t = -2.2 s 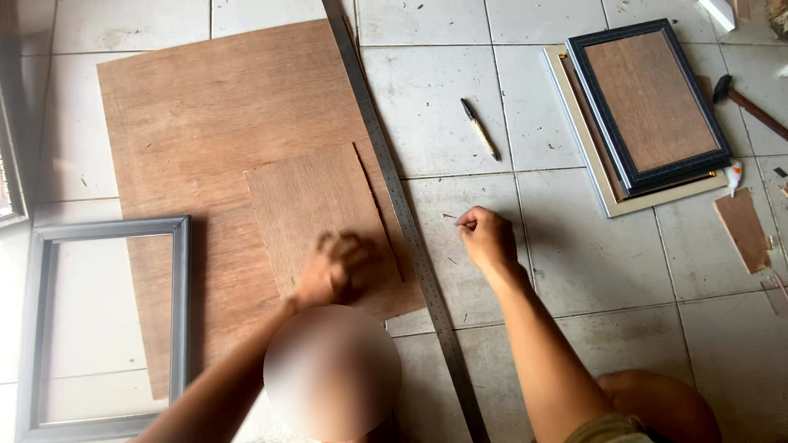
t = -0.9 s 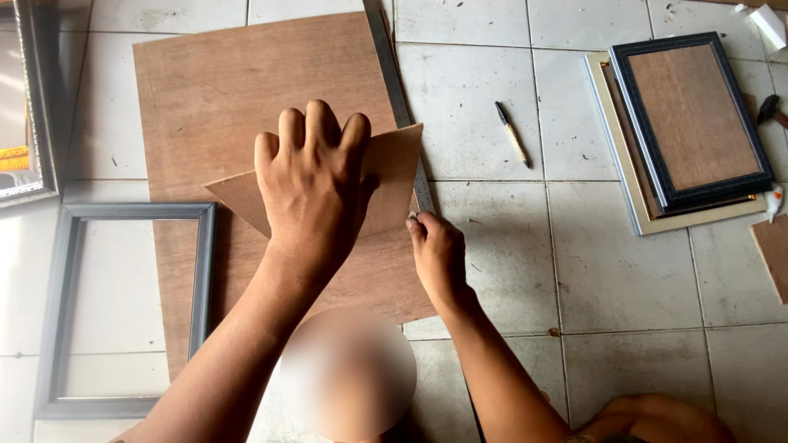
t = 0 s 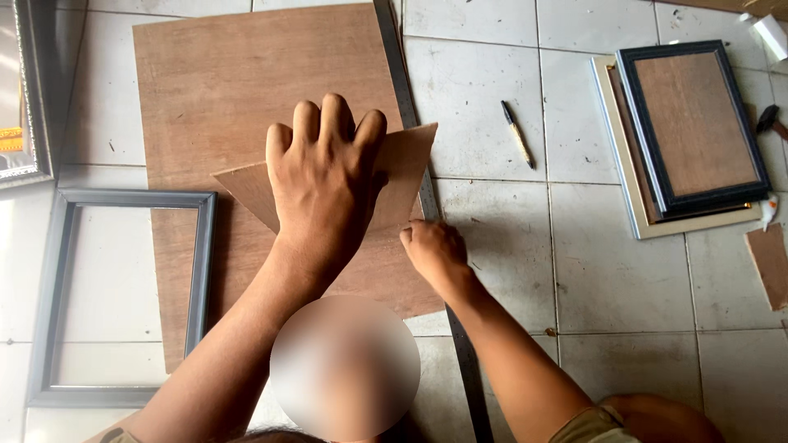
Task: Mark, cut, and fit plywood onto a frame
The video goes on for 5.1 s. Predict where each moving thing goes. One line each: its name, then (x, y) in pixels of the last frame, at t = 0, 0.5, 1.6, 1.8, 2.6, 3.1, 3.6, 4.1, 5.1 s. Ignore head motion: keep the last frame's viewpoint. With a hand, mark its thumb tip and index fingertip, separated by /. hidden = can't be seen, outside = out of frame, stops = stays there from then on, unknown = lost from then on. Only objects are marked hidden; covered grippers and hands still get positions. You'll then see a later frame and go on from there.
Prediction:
left hand: (374, 173)/(361, 138) (371, 163)/(357, 124) (365, 160)/(354, 128) (363, 175)/(353, 129) (364, 173)/(356, 128) (369, 161)/(359, 131) (364, 163)/(357, 134) (368, 164)/(358, 129) (372, 159)/(355, 113)
right hand: (411, 228)/(414, 236) (408, 216)/(415, 229) (405, 213)/(415, 222) (412, 222)/(415, 233) (406, 212)/(412, 225) (406, 224)/(415, 231) stops

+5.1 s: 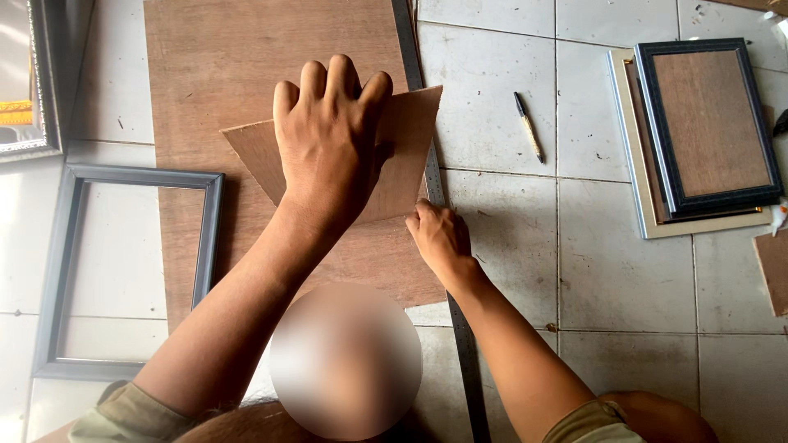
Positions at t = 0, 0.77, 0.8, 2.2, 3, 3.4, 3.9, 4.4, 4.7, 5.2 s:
small plywood panel: (345, 160) (341, 156) (340, 157) (341, 161) (338, 158) (305, 135) (304, 166) (301, 174) (323, 186) (324, 200)
left hand: (386, 146)/(372, 98) (383, 143)/(367, 91) (383, 143)/(367, 92) (385, 146)/(366, 103) (388, 146)/(366, 96) (324, 108)/(271, 55) (303, 135)/(246, 94) (290, 143)/(241, 99) (304, 158)/(262, 126) (303, 166)/(267, 150)
right hand: (413, 217)/(421, 221) (420, 218)/(425, 223) (418, 217)/(423, 222) (474, 228)/(478, 223) (461, 206)/(458, 200) (412, 225)/(413, 222) (425, 223)/(428, 217) (491, 217)/(487, 230) (427, 231)/(440, 206) (440, 232)/(453, 217)

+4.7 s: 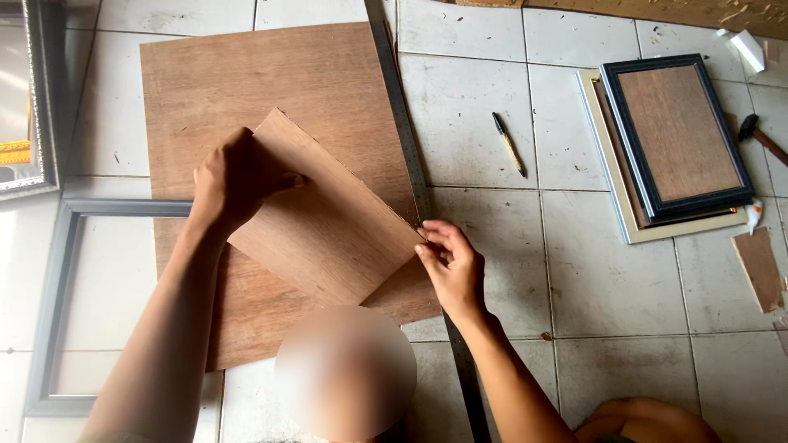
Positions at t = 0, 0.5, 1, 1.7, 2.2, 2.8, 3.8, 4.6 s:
small plywood panel: (318, 209) (319, 223) (328, 229) (332, 232) (345, 232) (342, 233) (344, 240) (393, 210)
left hand: (298, 183)/(258, 156) (298, 192)/(263, 179) (309, 198)/(281, 181) (312, 202)/(286, 186) (329, 203)/(292, 181) (345, 204)/(309, 184) (364, 222)/(328, 186) (394, 198)/(327, 175)
right hand: (418, 246)/(429, 222) (431, 247)/(443, 232) (425, 254)/(430, 236) (445, 238)/(448, 229) (454, 261)/(450, 237) (458, 264)/(453, 241) (454, 261)/(457, 252) (570, 257)/(565, 270)

